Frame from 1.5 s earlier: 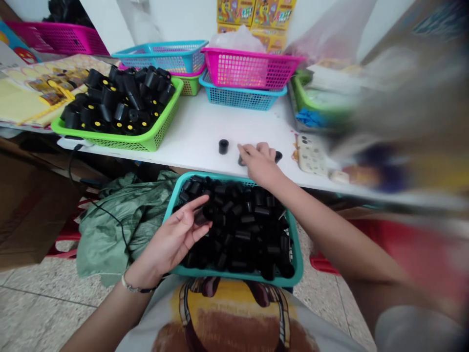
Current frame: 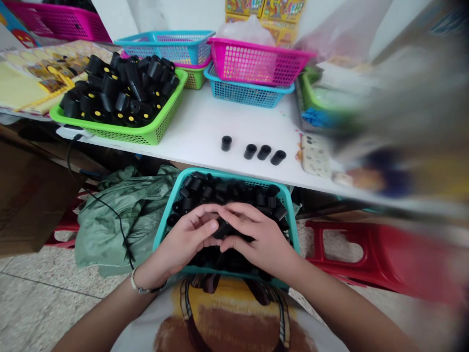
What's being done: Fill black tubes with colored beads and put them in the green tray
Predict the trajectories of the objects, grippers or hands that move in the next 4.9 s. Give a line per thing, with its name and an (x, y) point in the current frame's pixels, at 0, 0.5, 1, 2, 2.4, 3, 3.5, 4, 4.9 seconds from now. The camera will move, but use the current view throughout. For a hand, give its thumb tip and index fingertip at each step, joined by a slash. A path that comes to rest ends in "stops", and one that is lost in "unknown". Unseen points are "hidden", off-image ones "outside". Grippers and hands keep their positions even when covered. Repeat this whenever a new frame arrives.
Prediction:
black plastic tube piece: (218, 226) (189, 215) hidden hidden hidden hidden hidden hidden hidden
short black tube: (230, 227) (262, 160) (259, 155) (268, 154) stops
black plastic tube: hidden hidden hidden (202, 227) (201, 213) (232, 199) (224, 197) (232, 204) (231, 204)
black plastic tube: hidden hidden hidden hidden (244, 206) (237, 227) (233, 229) (253, 222) (244, 210)
left hand: (218, 221)/(224, 209) (194, 223)/(200, 206) (207, 246)/(218, 227) (211, 231)/(213, 217) (201, 197)/(207, 187) (251, 241)/(244, 214) (212, 182)/(234, 196) (221, 194)/(242, 200) (235, 206)/(247, 202)
right hand: (222, 241)/(213, 215) (262, 167)/(260, 157) (268, 162)/(259, 152) (221, 217)/(213, 209) (238, 210)/(231, 201) (241, 228)/(238, 200) (234, 238)/(235, 223) (251, 232)/(254, 215) (246, 218)/(245, 194)

